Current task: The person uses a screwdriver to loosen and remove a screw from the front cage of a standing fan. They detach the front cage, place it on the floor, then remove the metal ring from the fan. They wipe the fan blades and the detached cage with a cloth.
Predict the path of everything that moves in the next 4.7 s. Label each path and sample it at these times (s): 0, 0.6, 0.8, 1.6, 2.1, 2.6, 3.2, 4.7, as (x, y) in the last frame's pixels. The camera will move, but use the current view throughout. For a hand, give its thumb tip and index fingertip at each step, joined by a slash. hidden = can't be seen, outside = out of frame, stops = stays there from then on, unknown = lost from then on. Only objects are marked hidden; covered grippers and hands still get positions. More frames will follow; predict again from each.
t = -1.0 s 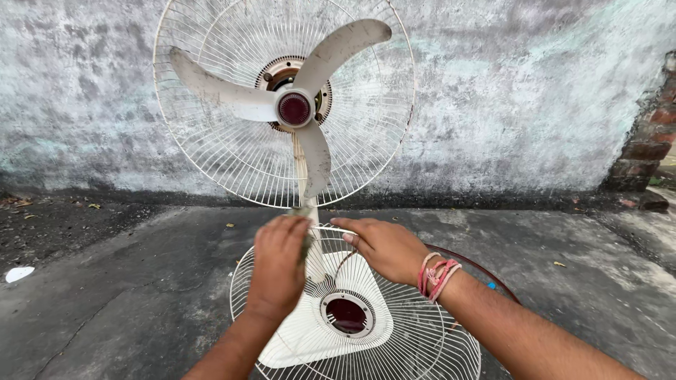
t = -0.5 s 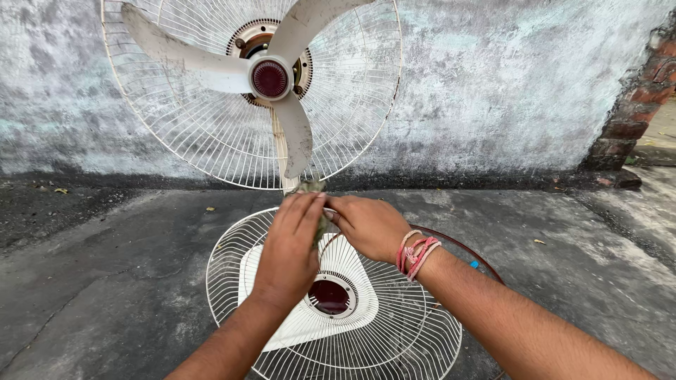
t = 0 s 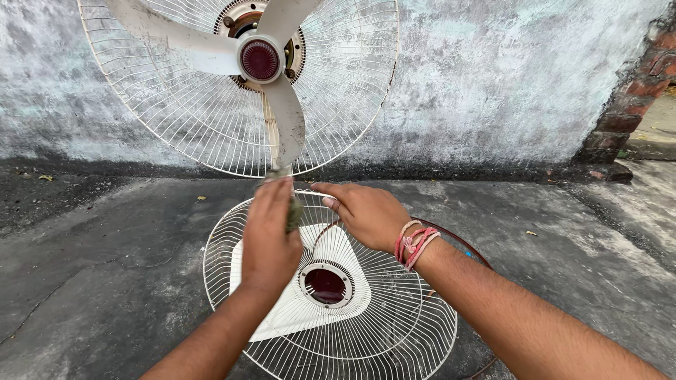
white wire front fan cage: (326, 285) (328, 285) (329, 282) (285, 276) (302, 278) (305, 284) (303, 280) (296, 273)
olive green cloth: (292, 208) (270, 210) (259, 208) (277, 202) (239, 180) (311, 199) (268, 194) (280, 189)
left hand: (290, 220)/(289, 178) (270, 220)/(268, 182) (258, 221)/(258, 187) (275, 198)/(281, 183) (258, 174)/(234, 169) (315, 207)/(305, 188) (281, 190)/(271, 185) (274, 192)/(278, 174)
right hand: (324, 200)/(315, 184) (328, 200)/(319, 185) (331, 198)/(322, 183) (351, 218)/(312, 183) (321, 205)/(302, 181) (323, 206)/(311, 193) (318, 204)/(303, 183) (357, 219)/(325, 184)

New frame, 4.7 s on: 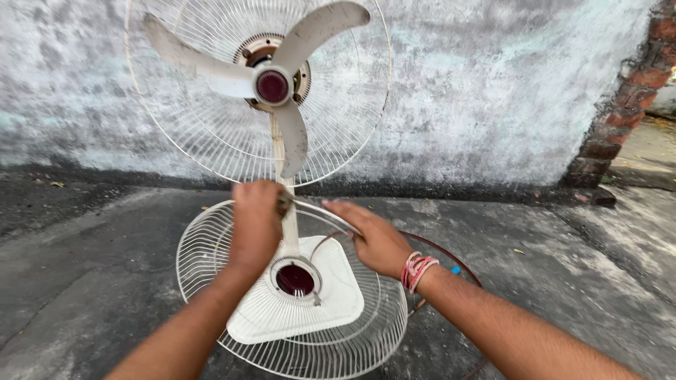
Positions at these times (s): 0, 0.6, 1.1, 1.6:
olive green cloth: (283, 203) (283, 215) (286, 218) (237, 229)
left hand: (277, 205)/(282, 188) (285, 210)/(286, 205) (304, 215)/(290, 208) (239, 209)/(235, 209)
right hand: (354, 232)/(325, 199) (324, 229)/(306, 204) (316, 228)/(304, 209) (318, 231)/(298, 209)

